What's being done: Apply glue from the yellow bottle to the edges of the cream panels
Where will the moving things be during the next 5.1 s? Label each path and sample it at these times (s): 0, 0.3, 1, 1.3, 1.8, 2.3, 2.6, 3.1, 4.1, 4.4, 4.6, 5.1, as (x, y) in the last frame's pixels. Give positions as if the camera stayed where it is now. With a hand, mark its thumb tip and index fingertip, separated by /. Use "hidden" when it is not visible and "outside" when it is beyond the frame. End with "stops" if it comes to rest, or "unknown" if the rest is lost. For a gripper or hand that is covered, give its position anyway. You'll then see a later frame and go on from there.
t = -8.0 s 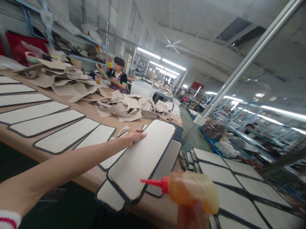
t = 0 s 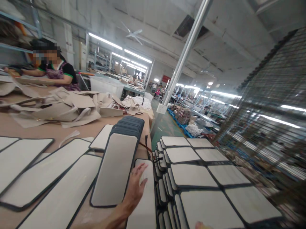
yellow glue bottle with red nozzle: hidden (182, 184) (167, 166) (169, 169) (198, 170) (200, 192) (199, 195) (198, 197) (192, 213) (191, 213) (189, 211) (194, 208)
cream panel with dark border: (115, 169) (115, 170) (114, 170) (110, 173) (107, 184) (59, 214) (51, 223) (43, 221) outside (25, 228) (27, 224) (38, 210)
left hand: (142, 174)/(146, 163) (117, 141)/(118, 132) (115, 140)/(118, 135) (111, 141)/(113, 134) (124, 154)/(128, 154) outside outside outside (106, 193)/(112, 195) (109, 180)/(113, 184) (109, 173)/(116, 177) (110, 156)/(115, 161)

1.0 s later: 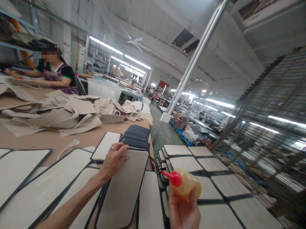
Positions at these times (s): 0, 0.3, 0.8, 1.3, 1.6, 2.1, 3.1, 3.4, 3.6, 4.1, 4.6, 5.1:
yellow glue bottle with red nozzle: (184, 184) (188, 189) (226, 195) (239, 225) outside outside outside outside outside outside outside (233, 228)
cream panel with dark border: (123, 188) (123, 193) (128, 211) outside outside outside outside outside outside outside outside outside
left hand: (125, 154)/(128, 148) (125, 157)/(125, 148) (148, 177)/(148, 175) outside outside outside outside (145, 214)/(145, 216) (144, 206)/(146, 207) (137, 181)/(140, 186) (137, 173)/(137, 169) (131, 175)/(131, 167)
right hand: (196, 184)/(188, 176) (201, 189)/(192, 180) (247, 202)/(231, 180) outside/(236, 189) outside/(235, 192) outside/(242, 194) outside/(236, 205) outside/(229, 204) outside/(232, 205) outside/(238, 209) outside/(251, 225) outside/(251, 217)

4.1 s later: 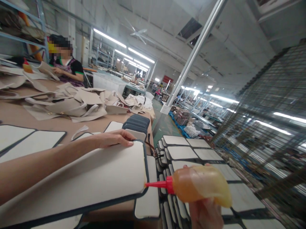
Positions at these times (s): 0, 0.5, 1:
yellow glue bottle with red nozzle: (198, 184) (201, 184) (199, 174)
cream panel with dark border: (84, 181) (93, 182) (95, 183)
left hand: (134, 146)/(137, 150) (134, 141)/(135, 141) (131, 142)/(131, 140)
right hand: (206, 189)/(209, 169) (207, 188)/(215, 177) (204, 175)/(213, 168)

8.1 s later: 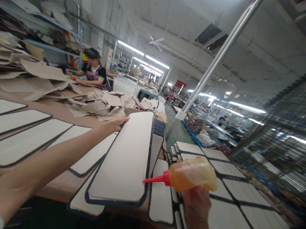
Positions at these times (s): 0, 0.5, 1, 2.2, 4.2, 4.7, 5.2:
yellow glue bottle with red nozzle: (190, 175) (191, 180) (191, 182) (178, 179) (224, 182) (221, 185) (222, 191)
cream panel with dark border: (127, 158) hidden hidden (147, 150) hidden hidden (115, 176)
right hand: (196, 179)/(196, 164) (197, 186)/(200, 170) (204, 187)/(196, 174) (190, 182)/(185, 177) (238, 187)/(231, 170) (233, 189)/(227, 175) (237, 198)/(230, 175)

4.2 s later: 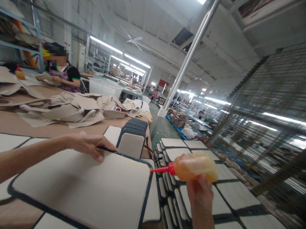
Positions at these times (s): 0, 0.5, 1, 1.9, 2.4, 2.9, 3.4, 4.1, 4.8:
yellow glue bottle with red nozzle: (194, 168) (191, 172) (192, 177) (191, 184) (191, 186) (194, 189) (192, 189) (188, 188) (183, 187)
cream panel with dark border: hidden hidden (78, 190) (75, 185) (78, 179) (81, 174) (90, 180) (92, 186) (95, 187)
right hand: (203, 170)/(200, 156) (199, 173)/(197, 161) (201, 180)/(199, 161) (199, 187)/(197, 164) (199, 191)/(199, 166) (200, 194)/(205, 177) (195, 195)/(205, 183) (189, 193)/(202, 184) (179, 194)/(186, 191)

